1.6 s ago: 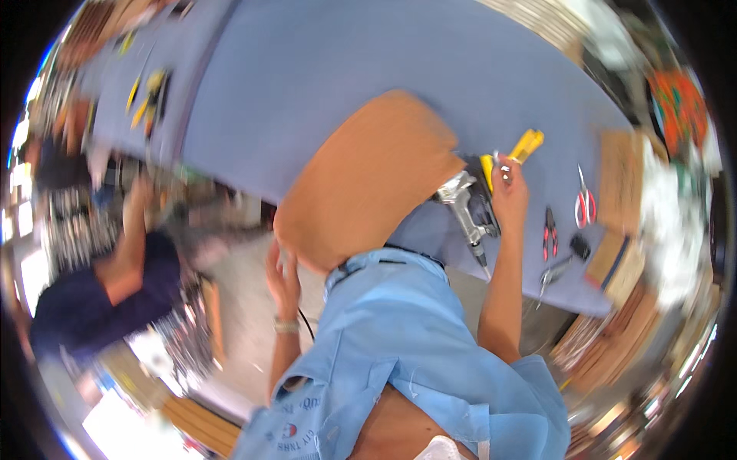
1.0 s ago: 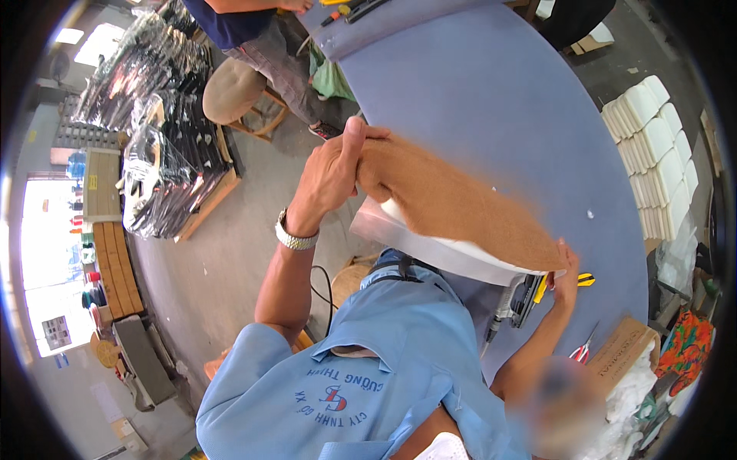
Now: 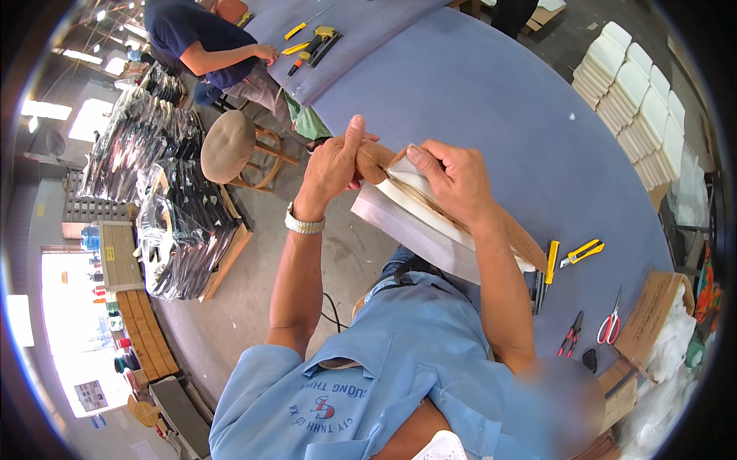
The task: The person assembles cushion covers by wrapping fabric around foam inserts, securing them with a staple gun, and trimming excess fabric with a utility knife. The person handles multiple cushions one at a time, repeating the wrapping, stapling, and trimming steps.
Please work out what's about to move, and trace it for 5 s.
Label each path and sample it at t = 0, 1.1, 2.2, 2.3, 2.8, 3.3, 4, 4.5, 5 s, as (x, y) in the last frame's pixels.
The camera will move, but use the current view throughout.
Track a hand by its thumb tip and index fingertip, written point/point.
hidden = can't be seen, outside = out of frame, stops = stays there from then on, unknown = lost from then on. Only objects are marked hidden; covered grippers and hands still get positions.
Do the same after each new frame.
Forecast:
brown fabric cushion with white lining: (438, 216) (484, 143) (470, 255) stops
left hand: (353, 114)/(375, 148) (503, 177)/(450, 107) (502, 250)/(547, 217) (501, 245)/(542, 211) (502, 245)/(540, 213) (505, 250)/(540, 220) (509, 244)/(549, 225) (511, 250)/(533, 239) (514, 252)/(535, 239)
right hand: (408, 152)/(416, 163) (525, 105)/(519, 128) (525, 248)/(520, 252) (533, 248)/(539, 246) (532, 234)/(537, 232) (542, 242)/(542, 244) (535, 234)/(538, 239) (535, 240)/(526, 257) (550, 249)/(526, 262)

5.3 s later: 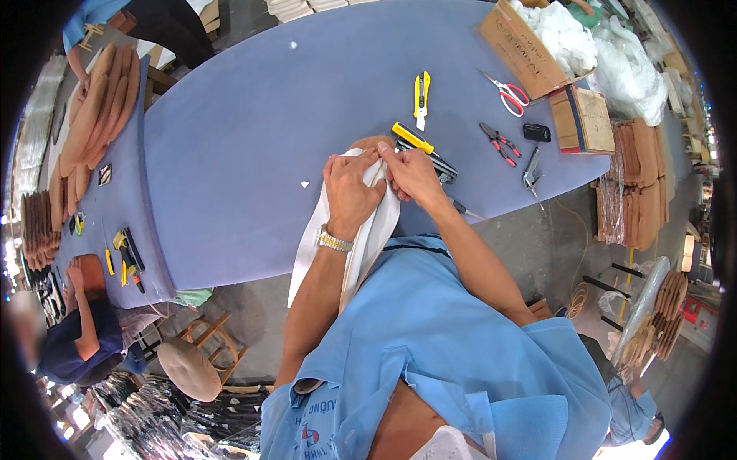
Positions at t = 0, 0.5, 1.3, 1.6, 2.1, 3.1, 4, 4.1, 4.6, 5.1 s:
brown fabric cushion with white lining: (360, 230) (339, 231) (344, 238) (344, 231) (347, 230) (319, 256) (314, 220) (313, 223) (304, 220) (306, 216)
silver pneumatic staple gun: (440, 175) (440, 175) (440, 175) (440, 175) (440, 175) (440, 175) (440, 175) (440, 175) (440, 175) (408, 176)
left hand: (379, 178)/(377, 154) (358, 109)/(358, 108) (362, 110)/(376, 131) (370, 72)/(372, 76) (403, 127)/(411, 120) (340, 158)/(345, 143) (326, 175)/(315, 152) (329, 176)/(315, 152) (328, 197)/(314, 161) (331, 193)/(318, 162)
right hand: (381, 145)/(392, 180) (373, 149)/(375, 173) (386, 161)/(384, 178) (394, 172)/(391, 200) (394, 183)/(387, 210) (355, 170)/(365, 192) (334, 171)/(335, 194) (335, 171)/(334, 195) (332, 172)/(330, 191) (396, 193)/(390, 160)

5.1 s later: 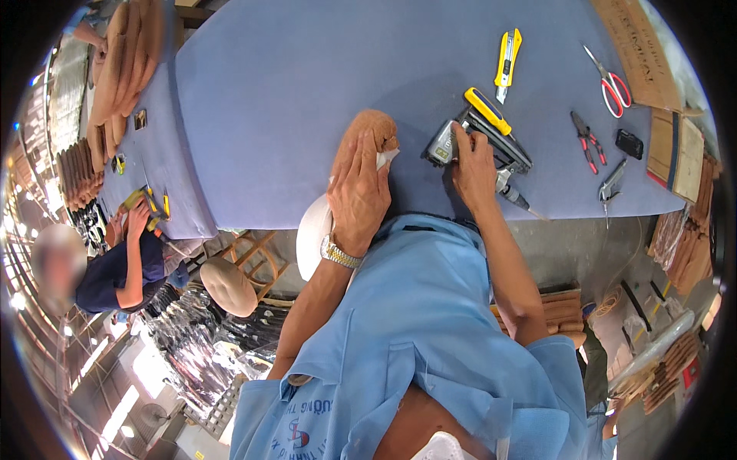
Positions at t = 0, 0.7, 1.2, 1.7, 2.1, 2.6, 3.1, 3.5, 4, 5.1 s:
brown fabric cushion with white lining: (348, 195) (349, 194) (351, 186) (342, 190) (347, 194) (345, 184) (350, 175) (349, 202) (344, 214) (341, 251)
silver pneumatic staple gun: (474, 152) (417, 180) (412, 182) (412, 181) (427, 182) (413, 178) (422, 179) (440, 186) (461, 168) (472, 165)
yellow utility knife: (507, 63) (507, 63) (507, 63) (507, 63) (507, 63) (507, 63) (507, 63) (507, 63) (507, 63) (410, 40)
left hand: (379, 168)/(367, 133) (379, 175)/(368, 138) (382, 179)/(375, 141) (378, 175)/(366, 127) (377, 172)/(369, 129) (370, 173)/(367, 134) (376, 173)/(366, 134) (381, 165)/(351, 130) (375, 158)/(349, 126) (303, 172)/(350, 146)
right hand: (458, 167)/(457, 130) (418, 202)/(409, 146) (418, 221)/(397, 146) (412, 209)/(399, 146) (416, 206)/(411, 142) (407, 197)/(397, 140) (411, 203)/(396, 137) (438, 204)/(432, 149) (445, 146)/(449, 127) (429, 59)/(416, 35)

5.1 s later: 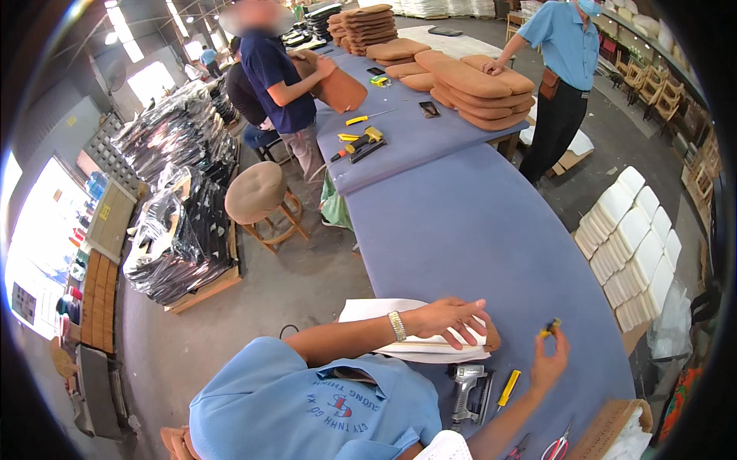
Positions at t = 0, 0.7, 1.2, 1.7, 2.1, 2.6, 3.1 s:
brown fabric cushion with white lining: (417, 333) (439, 325) (447, 330) (446, 332) (446, 333) (437, 333) (441, 325)
yellow utility knife: (549, 329) (451, 276) (459, 326) (465, 332) (469, 330) (467, 331) (443, 326)
left hand: (483, 300)/(486, 319) (451, 280)/(451, 277) (452, 331)/(463, 318) (456, 337)/(467, 325) (459, 333)/(468, 322) (454, 333)/(465, 322) (432, 333)/(448, 320)
right hand: (537, 341)/(548, 330) (505, 345)/(509, 340) (480, 340)/(469, 352) (479, 339)/(469, 342) (479, 336)/(468, 340) (481, 335)/(471, 341) (492, 350)/(484, 352)

